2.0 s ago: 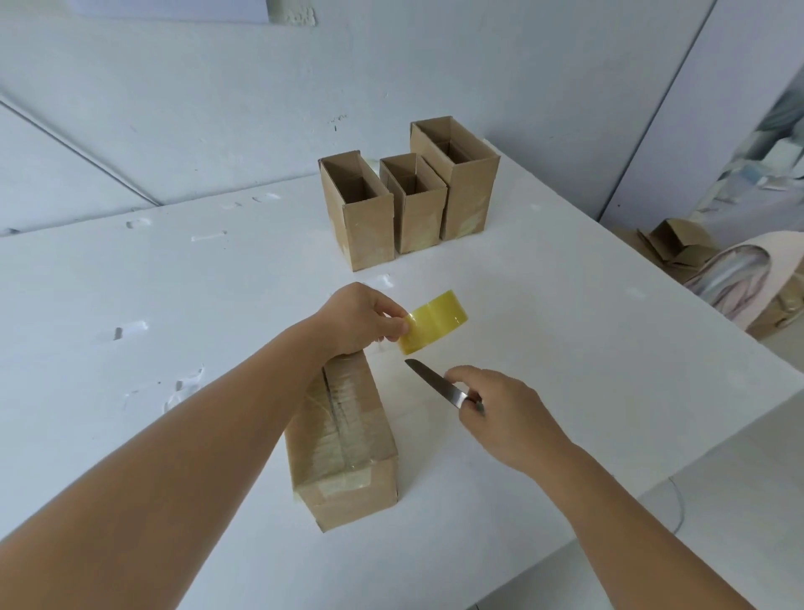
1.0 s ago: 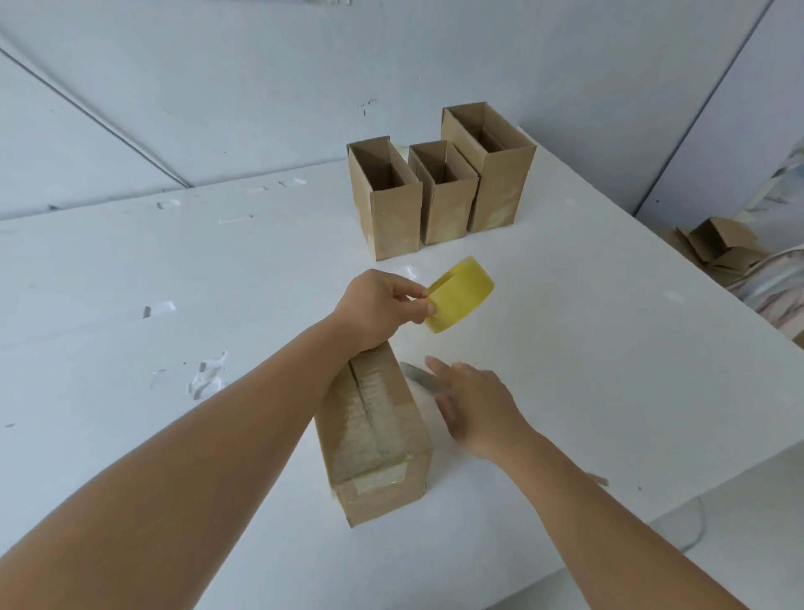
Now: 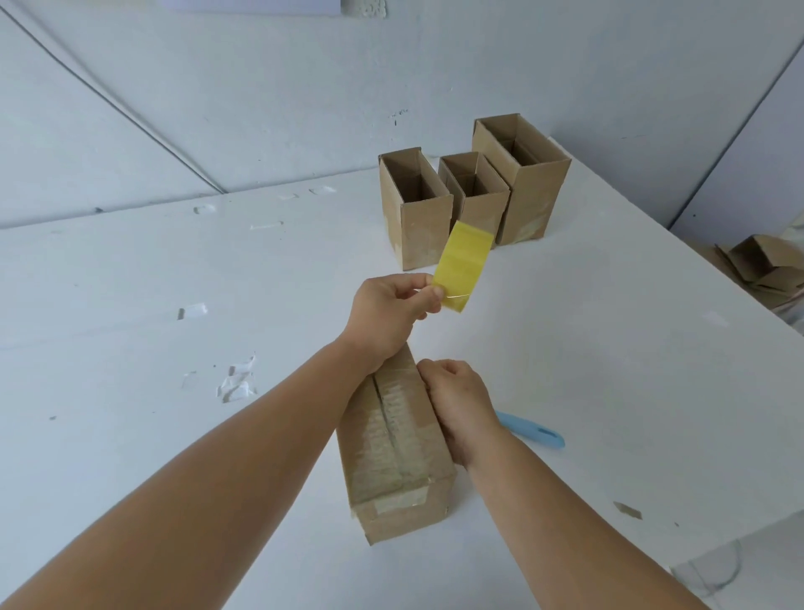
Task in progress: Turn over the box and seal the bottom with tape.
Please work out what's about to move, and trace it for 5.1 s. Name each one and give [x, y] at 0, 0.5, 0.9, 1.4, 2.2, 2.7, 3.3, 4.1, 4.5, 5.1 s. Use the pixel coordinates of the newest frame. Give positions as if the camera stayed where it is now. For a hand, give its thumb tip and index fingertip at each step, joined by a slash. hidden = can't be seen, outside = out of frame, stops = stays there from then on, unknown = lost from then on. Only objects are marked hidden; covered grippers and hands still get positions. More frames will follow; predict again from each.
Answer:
taped brown cardboard box: [396, 447] [399, 455] [399, 459] [403, 509] [403, 509] [403, 509] [403, 509] [398, 482] [395, 464] [370, 446]
yellow tape roll: [462, 265] [469, 265] [436, 257] [453, 354] [477, 416] [513, 448] [489, 460] [486, 461] [487, 465] [486, 428]
left hand: [440, 289]/[446, 287] [444, 285]/[452, 287] [406, 283]/[416, 280] [400, 381]/[406, 377] [339, 436]/[350, 461] [323, 466]/[329, 488] [333, 467]/[341, 485] [398, 514]/[398, 468] [494, 451]/[471, 369] [437, 399]/[438, 390]
right hand: [417, 373]/[425, 379] [377, 380]/[384, 346] [385, 361]/[375, 398] [510, 340]/[440, 299] [480, 352]/[465, 364] [475, 426]/[474, 405] [452, 427]/[452, 420] [454, 423]/[456, 423] [457, 429]/[459, 415] [484, 379]/[482, 391]

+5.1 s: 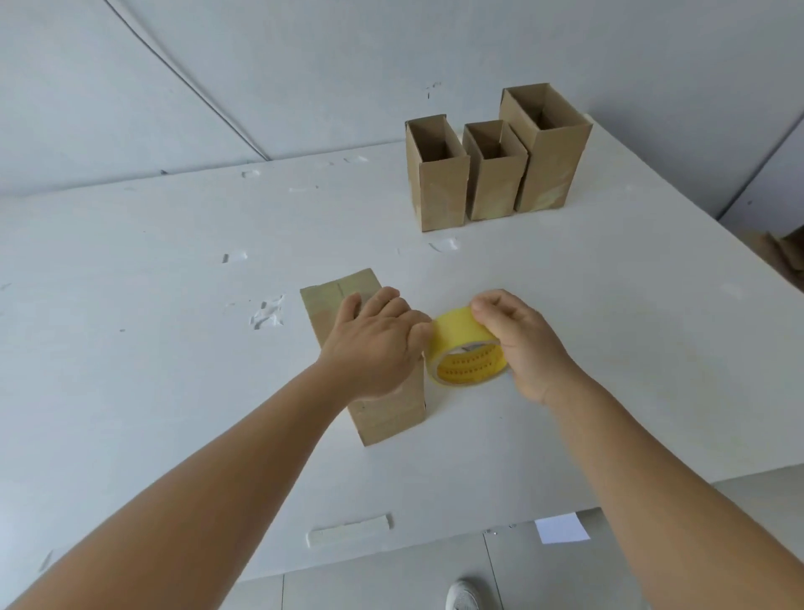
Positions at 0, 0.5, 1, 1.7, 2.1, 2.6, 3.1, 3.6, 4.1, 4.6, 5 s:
yellow tape roll: [467, 346] [493, 339] [506, 324] [492, 318] [492, 320] [488, 317] [493, 317] [494, 304] [491, 304] [482, 262] [475, 258]
knife with blue handle: [499, 363] [499, 363] [499, 363] [499, 363] [500, 366] [527, 412] [483, 389] [460, 375] [513, 392] stops
left hand: [426, 318]/[433, 320] [446, 332]/[459, 304] [483, 328]/[493, 323] [455, 324]/[466, 327] [456, 325]/[465, 328] [456, 324]/[464, 326] [460, 327]/[468, 323] [462, 318]/[468, 316] [464, 320]/[467, 313] [451, 288]/[458, 285] [449, 286]/[456, 280]
right hand: [469, 304]/[467, 314] [467, 320]/[473, 320] [482, 307]/[486, 304] [481, 373]/[509, 318] [512, 377]/[496, 354] [534, 409]/[529, 409] [505, 386]/[458, 332] [485, 405]/[461, 359] [423, 337]/[423, 353] [419, 341]/[419, 354] [438, 345]/[427, 329]

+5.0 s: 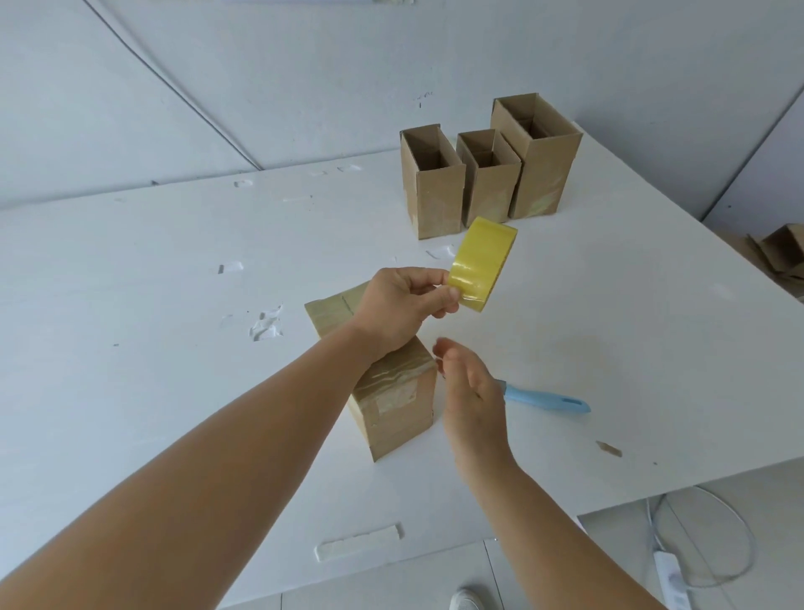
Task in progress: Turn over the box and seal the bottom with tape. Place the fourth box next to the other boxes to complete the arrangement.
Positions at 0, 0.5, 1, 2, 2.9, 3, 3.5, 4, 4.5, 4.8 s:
taped brown cardboard box: [382, 375] [382, 375] [382, 375] [369, 368] [368, 362] [366, 360] [355, 301] [338, 252] [345, 243] [362, 213]
yellow tape roll: [481, 264] [468, 243] [467, 271] [528, 320] [542, 349] stops
left hand: [454, 293]/[461, 286] [441, 278]/[447, 271] [427, 313]/[431, 295] [401, 377]/[408, 341] [371, 411]/[355, 335] [378, 394]/[340, 322] [335, 310]/[317, 277] [284, 282]/[296, 243] [302, 317]/[302, 257] [330, 268]/[327, 224]
right hand: [445, 351]/[433, 335] [418, 358]/[405, 351] [441, 301]/[428, 311] [529, 332]/[537, 352] [406, 399]/[382, 324] [395, 399]/[395, 302] [351, 263]/[373, 250] [368, 261]/[377, 223] [366, 291]/[376, 231] [383, 250]/[388, 213]

